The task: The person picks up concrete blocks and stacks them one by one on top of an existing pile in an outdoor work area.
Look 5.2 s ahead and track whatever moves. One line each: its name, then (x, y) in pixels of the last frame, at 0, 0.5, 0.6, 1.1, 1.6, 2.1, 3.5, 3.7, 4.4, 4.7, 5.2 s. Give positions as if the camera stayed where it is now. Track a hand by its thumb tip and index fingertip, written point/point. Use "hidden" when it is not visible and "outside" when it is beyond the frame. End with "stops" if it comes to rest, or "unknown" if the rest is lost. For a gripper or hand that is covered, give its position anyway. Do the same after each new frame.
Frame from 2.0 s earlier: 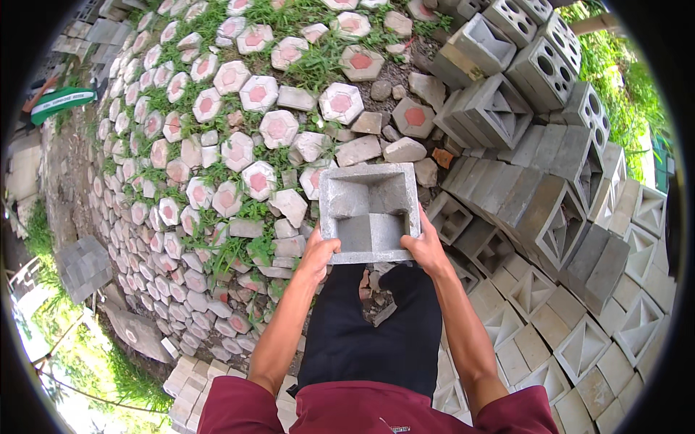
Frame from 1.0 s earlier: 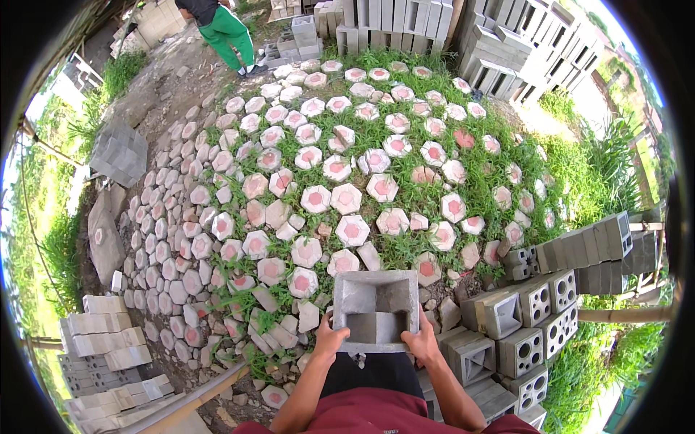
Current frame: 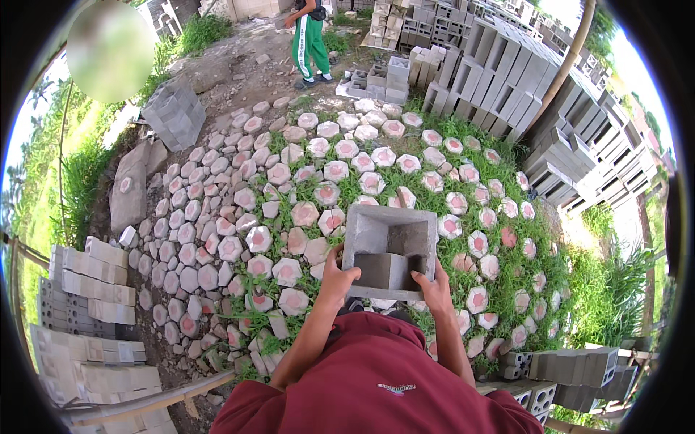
gray square concrete vent block: (389, 251) (388, 174) (385, 158) (376, 111) (360, 80) (355, 60) (334, 26) (331, 22) (345, 13) (354, 18) (349, 30)
left hand: (357, 270)/(345, 246) (361, 188)/(351, 172) (361, 172)/(352, 159) (357, 123)/(345, 118) (344, 88)/(335, 86) (341, 64)/(335, 64) (321, 30)/(320, 31) (318, 25)/(318, 26) (332, 16)/(333, 16) (342, 17)/(345, 18) (344, 26)/(349, 29)
right hand: (415, 273)/(425, 251) (412, 197)/(417, 179) (411, 178)/(414, 161) (402, 119)/(403, 107) (382, 85)/(383, 80) (372, 64)/(374, 60) (344, 26)/(350, 24) (339, 22)/(348, 22) (349, 13)/(358, 13) (355, 18)/(364, 20) (344, 29)/(352, 35)

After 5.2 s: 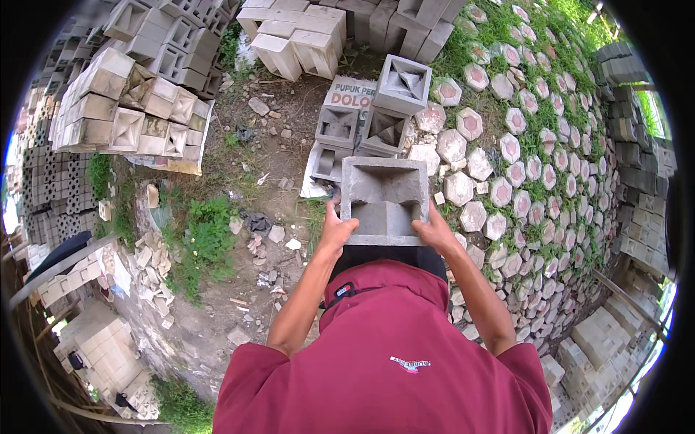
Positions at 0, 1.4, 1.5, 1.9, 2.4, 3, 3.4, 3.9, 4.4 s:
gray square concrete vent block: (384, 202) (377, 174) (374, 173) (374, 173) (374, 173) hidden hidden hidden hidden
left hand: (357, 222)/(346, 201) (360, 178)/(355, 165) (357, 178)/(352, 163) (357, 179)/(354, 166) (399, 190)/(401, 187) (492, 230)/(494, 227) (535, 231)/(535, 229) (588, 167)/(587, 167) (606, 165)/(604, 166)
right hand: (416, 221)/(424, 191) (388, 185)/(397, 175) (386, 185)/(395, 173) (390, 181)/(398, 173) (439, 203)/(437, 209) (494, 275)/(491, 276) (536, 267)/(531, 264) (586, 223)/(583, 221) (600, 211)/(595, 211)

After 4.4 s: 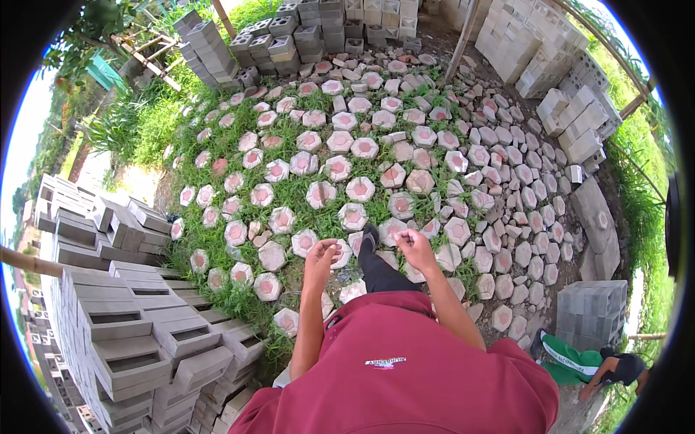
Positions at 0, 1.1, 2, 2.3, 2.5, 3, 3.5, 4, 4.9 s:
left hand: (333, 246)/(335, 241) (330, 88)/(331, 89) (335, 49)/(337, 51) (339, 32)/(341, 34) (345, 35)/(346, 37) (346, 12)/(347, 14) (348, 21)/(349, 23) (364, 12)/(364, 14) outside
right hand: (397, 237)/(398, 238) (377, 88)/(377, 92) (366, 37)/(367, 41) (368, 30)/(368, 33) (367, 27)/(366, 29) (374, 10)/(373, 13) (371, 15)/(371, 18) (376, 9)/(376, 11) outside

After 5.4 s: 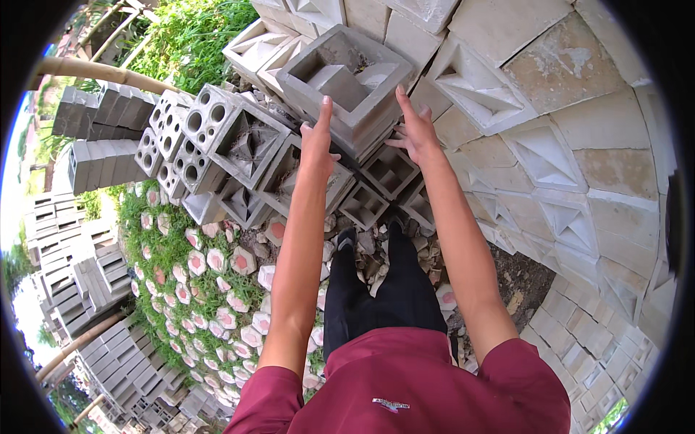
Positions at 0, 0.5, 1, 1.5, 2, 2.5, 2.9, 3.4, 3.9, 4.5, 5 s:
gray concrete vent block with white patches: (344, 82) (343, 84) (354, 149) (359, 270) (324, 312) (289, 358) (263, 372) (234, 387) (227, 415) (212, 431) outside
left hand: (326, 100)/(317, 117) (343, 99)/(342, 104) (359, 195)/(348, 181) (371, 309)/(359, 292) (337, 343)/(319, 330) (310, 381)/(302, 372) (282, 392)/(283, 386) (249, 407)/(256, 401) (243, 428)/(248, 425) outside outside
right hand: (401, 91)/(421, 106) (358, 90)/(372, 87) (386, 170)/(396, 149) (394, 250)/(394, 240) (338, 300)/(340, 289) (284, 352)/(283, 336) (249, 367)/(249, 352) (216, 380)/(215, 368) (211, 411)/(209, 403) (201, 424)/(202, 420) (191, 433)/(193, 431)

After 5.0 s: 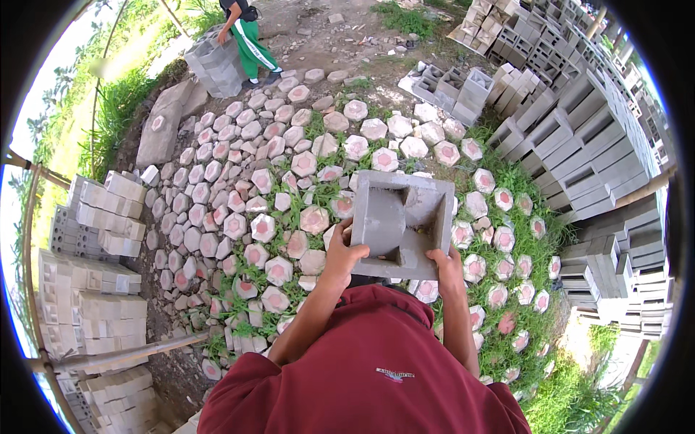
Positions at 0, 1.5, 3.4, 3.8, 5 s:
gray concrete vent block with white patches: (401, 225) (413, 31) (428, 9) (422, 20) (422, 83)
left hand: (366, 249)/(355, 220) (400, 37)/(389, 36) (414, 8)/(414, 9) (412, 15)/(414, 19) (420, 74)/(424, 80)
right hand: (431, 251)/(430, 244) (435, 41)/(433, 44) (434, 12)/(434, 15) (419, 20)/(421, 26) (415, 84)/(417, 92)

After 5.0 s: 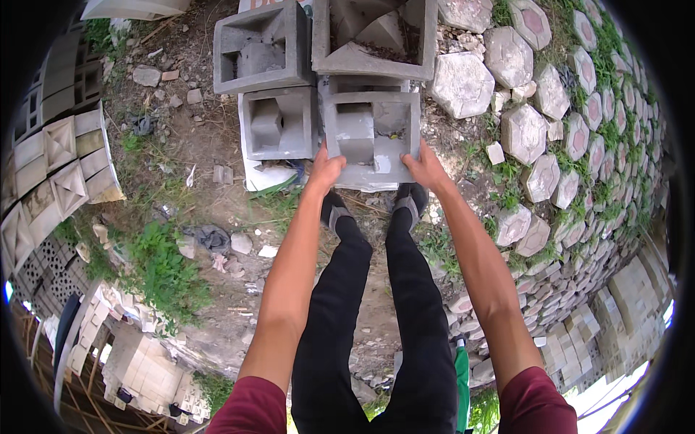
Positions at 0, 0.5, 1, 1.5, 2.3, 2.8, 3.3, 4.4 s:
gray concrete vent block with white patches: (372, 137) (371, 122) (387, 136) (387, 136) (387, 136) hidden hidden hidden
left hand: (343, 162)/(338, 138) (341, 142)/(335, 114) (338, 180)/(330, 137) unknown
right hand: (402, 154)/(409, 136) (396, 139)/(406, 123) (434, 212)/(439, 207) (576, 397)/(572, 384) (622, 393)/(625, 383) unknown

